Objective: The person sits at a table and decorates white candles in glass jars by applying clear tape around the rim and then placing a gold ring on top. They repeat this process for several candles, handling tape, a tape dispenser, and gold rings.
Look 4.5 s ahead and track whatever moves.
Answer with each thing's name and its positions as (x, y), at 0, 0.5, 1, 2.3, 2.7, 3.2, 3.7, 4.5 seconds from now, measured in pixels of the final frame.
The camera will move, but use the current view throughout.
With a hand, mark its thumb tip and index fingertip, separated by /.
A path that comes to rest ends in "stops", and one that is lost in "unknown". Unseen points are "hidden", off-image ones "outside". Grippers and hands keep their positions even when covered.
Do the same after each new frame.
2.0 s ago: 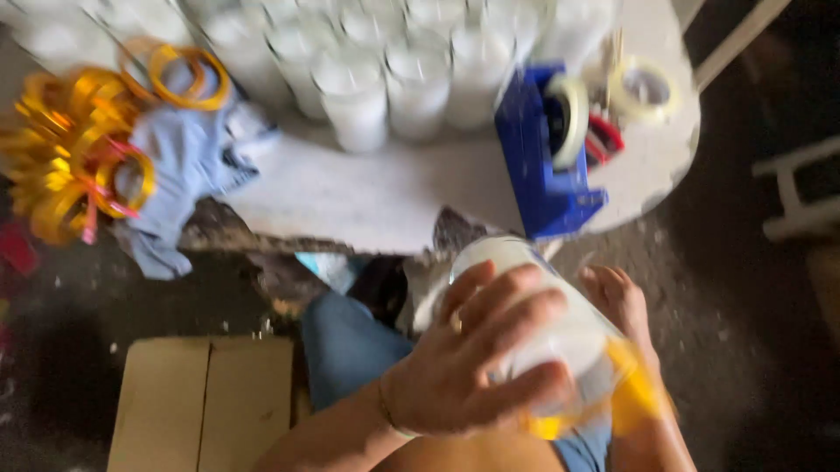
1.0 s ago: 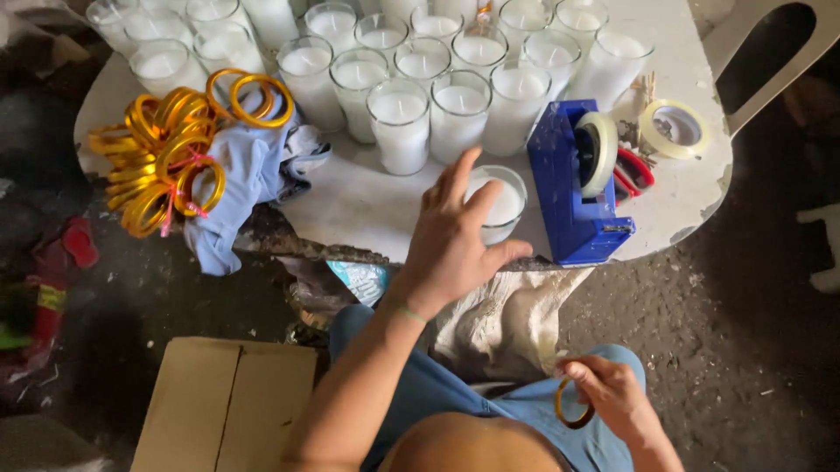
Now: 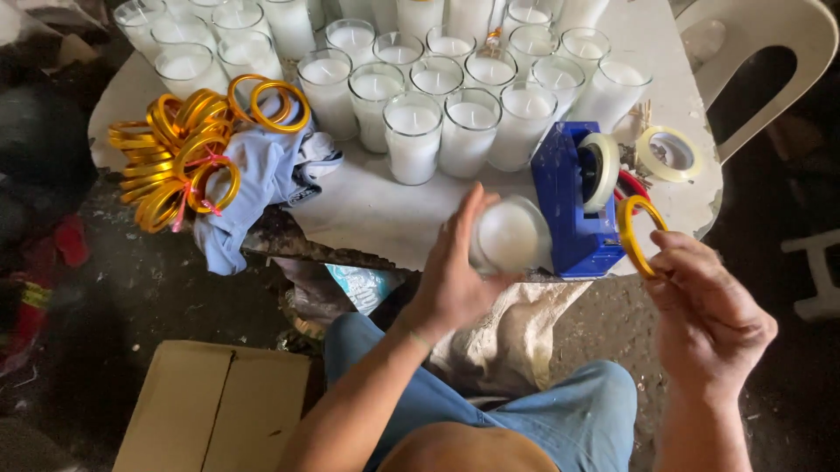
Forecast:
white candle in glass jar: (508, 237) (501, 217) (502, 213) (503, 215) (507, 212) stops
gold ring: (643, 236) (607, 209) (510, 202) stops
left hand: (525, 274)/(473, 192) (522, 253)/(462, 177) (525, 250)/(489, 166) (514, 258)/(483, 161) (507, 241)/(496, 166) (521, 243)/(490, 153) (513, 246)/(484, 165) (518, 238)/(493, 167)
right hand: (648, 279)/(663, 259) (610, 251)/(655, 206) (514, 226)/(517, 212) (562, 280)/(553, 274) (622, 284)/(610, 294) (535, 345)/(542, 341) (542, 287)/(537, 294) (524, 225)/(551, 189)

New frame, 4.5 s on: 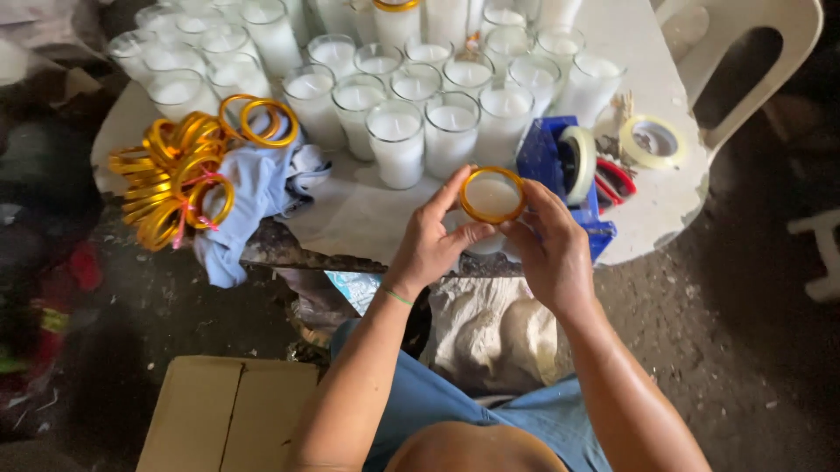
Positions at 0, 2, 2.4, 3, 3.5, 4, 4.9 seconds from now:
white candle in glass jar: (490, 210) (492, 213) (492, 213) (492, 213) (492, 213) (492, 213) (508, 206)
gold ring: (492, 195) (496, 200) (496, 200) (496, 200) (496, 200) (496, 200) (512, 195)
left hand: (497, 232)/(469, 166) (571, 276)/(581, 242) (611, 288)/(617, 274) (596, 295)/(602, 287) (594, 297)/(592, 274) (444, 225)/(451, 229) (546, 221)/(477, 172)
right hand: (502, 219)/(524, 182) (551, 284)/(562, 262) (659, 417)/(662, 411) (601, 261)/(613, 243) (604, 278)/(605, 235) (576, 303)/(585, 265) (536, 303)/(534, 287)

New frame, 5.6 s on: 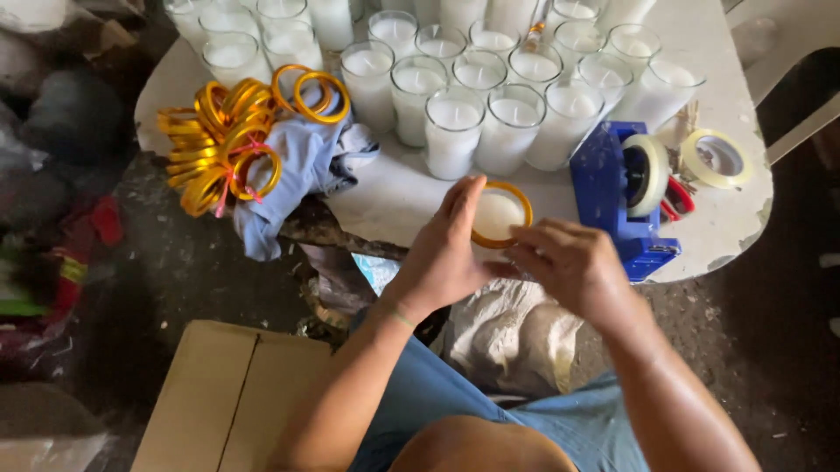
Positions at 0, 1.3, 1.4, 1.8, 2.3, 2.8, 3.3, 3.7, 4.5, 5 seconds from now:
white candle in glass jar: (496, 220) (477, 217) (476, 217) (473, 215) (479, 210) stops
gold ring: (499, 215) (480, 206) (478, 207) (476, 202) (480, 198) stops
left hand: (513, 262)/(486, 171) (503, 252)/(467, 172) (498, 253)/(470, 173) (490, 257)/(457, 173) (505, 241)/(473, 171) (569, 301)/(557, 256) (657, 282)/(673, 280) (657, 304)/(667, 299) (605, 302)/(607, 272) (549, 310)/(539, 264)
right hand: (511, 246)/(507, 231) (513, 184)/(502, 174) (508, 185)/(498, 178) (519, 195)/(506, 188) (516, 197)/(515, 180) (678, 222)/(687, 207) outside (672, 285)/(678, 269) (634, 293)/(647, 246) (548, 288)/(536, 246)

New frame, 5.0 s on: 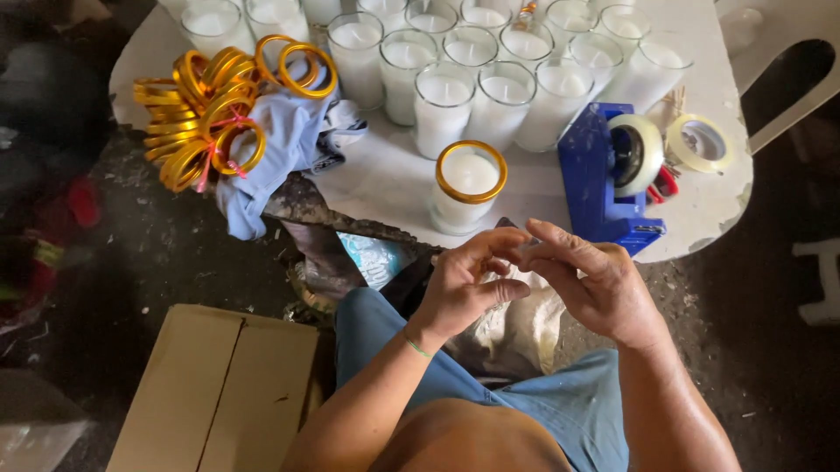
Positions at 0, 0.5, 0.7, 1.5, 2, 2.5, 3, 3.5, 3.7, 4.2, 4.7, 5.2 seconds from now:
white candle in glass jar: (466, 186) (466, 186) (466, 186) (467, 187) (469, 187) (465, 184) (475, 185) (471, 194) (472, 194) (457, 205) (471, 196) (463, 187)
gold ring: (471, 170) (471, 170) (471, 170) (469, 173) (471, 174) (467, 178) (478, 178) (471, 189) (472, 190) (459, 192) (473, 186) (466, 177)
left hand: (535, 286)/(527, 241) (428, 211)/(428, 216) (404, 193)/(405, 191) (485, 218)/(419, 159) (495, 209)/(447, 151) (484, 220)/(428, 142) (499, 221)/(456, 146) (481, 229)/(484, 155) (479, 229)/(486, 157) (465, 253)/(447, 128) (489, 216)/(450, 150) (487, 223)/(455, 150)
right hand: (534, 264)/(523, 220) (538, 266)/(541, 230) (555, 268)/(562, 233) (528, 282)/(536, 248) (556, 241)/(552, 251) (476, 216)/(468, 202) (517, 208)/(521, 200) (498, 239)/(497, 227) (513, 237)/(517, 232) (494, 200)/(500, 158) (505, 172)/(500, 159) (569, 62)/(544, 124)

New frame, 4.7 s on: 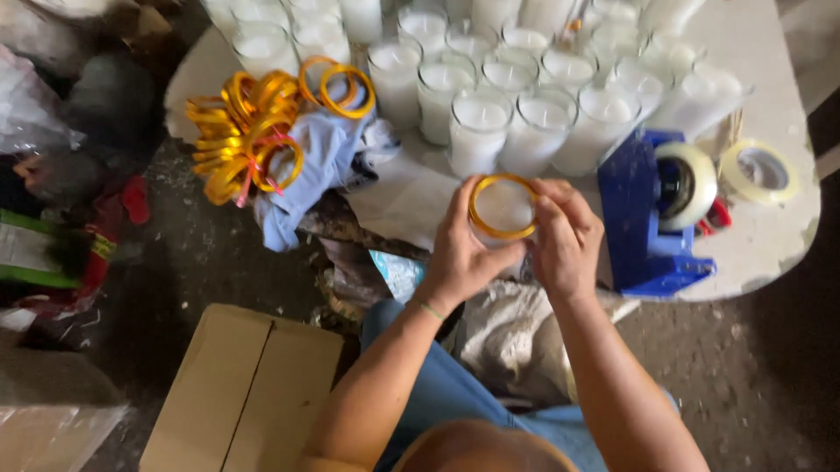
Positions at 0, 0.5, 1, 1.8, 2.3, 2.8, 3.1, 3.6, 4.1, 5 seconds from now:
white candle in glass jar: (501, 216) (494, 209) (413, 176) (469, 137) stops
gold ring: (504, 207) (497, 199) (416, 166) (472, 114) stops
white candle in glass jar: (478, 131) (478, 131) (471, 131) (568, 217) (568, 217) (568, 217) (568, 217) (577, 214) (570, 211) (569, 220)
gold ring: (346, 90) (346, 90) (346, 90) (346, 90) (339, 78) (345, 80) (361, 44) (588, 197) (582, 196) (580, 204)
left hand: (519, 241)/(482, 172) (517, 247)/(487, 172) (444, 201)/(403, 142) (379, 116)/(362, 101) (345, 107)/(337, 114) (349, 107)/(337, 111) (387, 99)/(380, 102) (575, 232)/(578, 213) (581, 238)/(577, 201) (582, 241)/(564, 172)
right hand: (539, 195)/(533, 181) (611, 88)/(583, 151) (477, 153)/(482, 122) (573, 270)/(575, 237) (552, 287)/(553, 261) (548, 287)/(552, 265) (562, 279)/(566, 265) (617, 226)/(622, 194) (603, 221)/(613, 198) (597, 236)/(620, 198)

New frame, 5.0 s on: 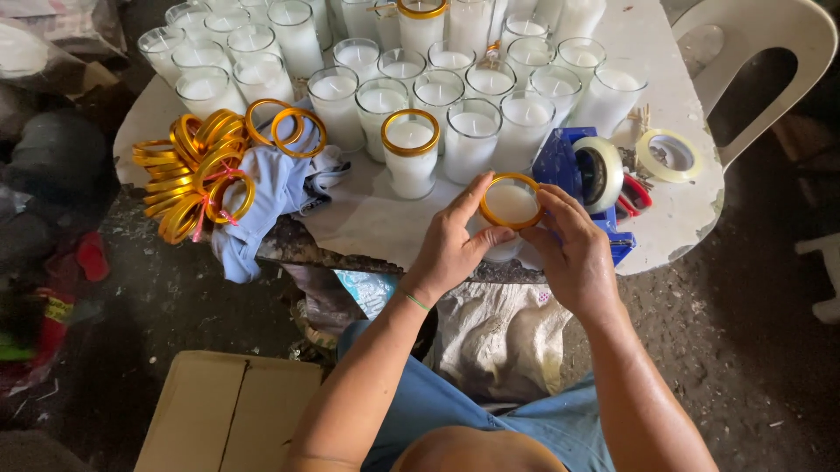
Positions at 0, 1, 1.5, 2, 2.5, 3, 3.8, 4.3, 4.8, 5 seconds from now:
gold ring: (512, 201) (514, 200) (514, 200) (514, 200) (514, 200) (514, 200) (514, 200) (514, 200) (507, 208) (499, 220)
left hand: (515, 231)/(492, 173) (617, 274)/(630, 278) (610, 263)/(620, 272) (614, 279)/(620, 289) (597, 312)/(582, 295) (568, 277)/(568, 276) (449, 213)/(453, 216) (472, 194)/(467, 175) (529, 244)/(480, 180) (514, 264)/(480, 187)
right hand: (529, 226)/(542, 190) (679, 296)/(723, 312) (606, 426)/(631, 423) (647, 318)/(651, 305) (619, 260)/(610, 244) (576, 286)/(572, 244) (588, 308)/(599, 271) (592, 299)/(601, 274) (553, 324)/(547, 327) (566, 238)/(578, 251)

